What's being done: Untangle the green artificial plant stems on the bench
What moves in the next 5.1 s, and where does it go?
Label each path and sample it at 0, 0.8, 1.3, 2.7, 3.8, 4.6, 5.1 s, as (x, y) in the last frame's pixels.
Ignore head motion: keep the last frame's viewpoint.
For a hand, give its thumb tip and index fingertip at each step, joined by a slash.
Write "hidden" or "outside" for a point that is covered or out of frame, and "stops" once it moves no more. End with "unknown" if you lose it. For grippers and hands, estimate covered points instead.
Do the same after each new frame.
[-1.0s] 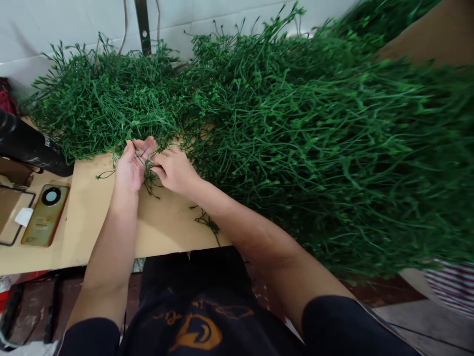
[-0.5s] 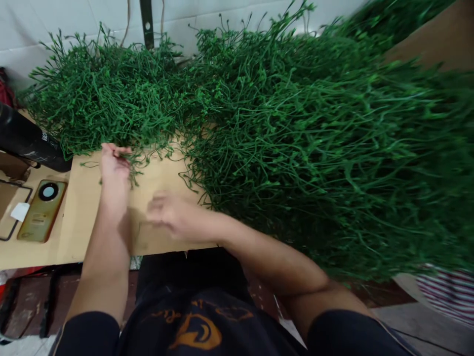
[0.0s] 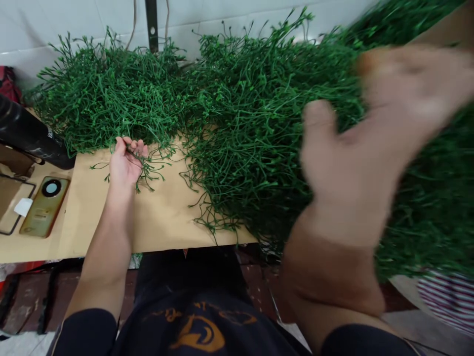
small bunch of green artificial stems: (145, 166) (144, 174) (150, 172) (143, 165) hidden (140, 160) (139, 159)
thin green artificial sprig: hidden hidden hidden (153, 179) (148, 215) hidden hidden
left hand: (118, 132)/(128, 142) (129, 132)/(135, 148) (138, 131)/(145, 148) (131, 128)/(138, 148) unknown
right hand: (297, 120)/(284, 96) (151, 185)/(150, 190) (157, 193)/(157, 196) (150, 175)/(157, 177) (165, 215)/(162, 223) (154, 174)/(158, 180) (146, 180)/(154, 190)

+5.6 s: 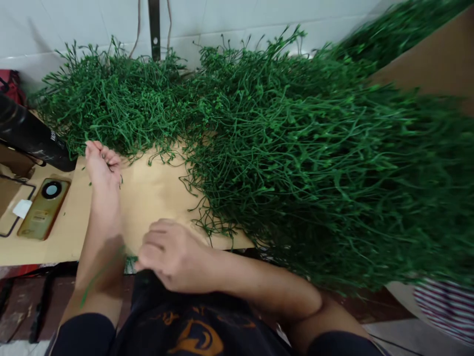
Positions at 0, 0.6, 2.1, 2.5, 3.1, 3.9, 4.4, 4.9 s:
small bunch of green artificial stems: (113, 165) (117, 175) hidden hidden hidden hidden hidden hidden
tangled cluster of green artificial stems: (110, 172) (110, 172) (110, 172) (110, 172) (110, 172) (155, 197) (161, 198) (163, 203)
left hand: (91, 139)/(105, 149) (123, 166)/(120, 189) unknown
right hand: (143, 248)/(147, 253) (259, 170)/(257, 148) (168, 228)/(166, 232) (169, 231)/(168, 235) (174, 238)/(175, 240) (173, 209)/(170, 191) (165, 206)/(168, 187) (163, 193)/(171, 197)

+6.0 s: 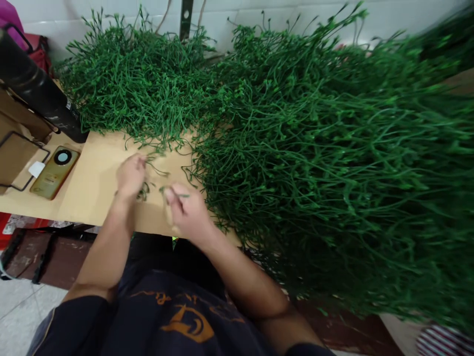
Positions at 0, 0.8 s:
tangled cluster of green artificial stems: (147, 176) (162, 191)
left hand: (143, 155)/(141, 165) (172, 169)/(163, 179)
right hand: (162, 197)/(170, 211) (164, 177)/(169, 184)

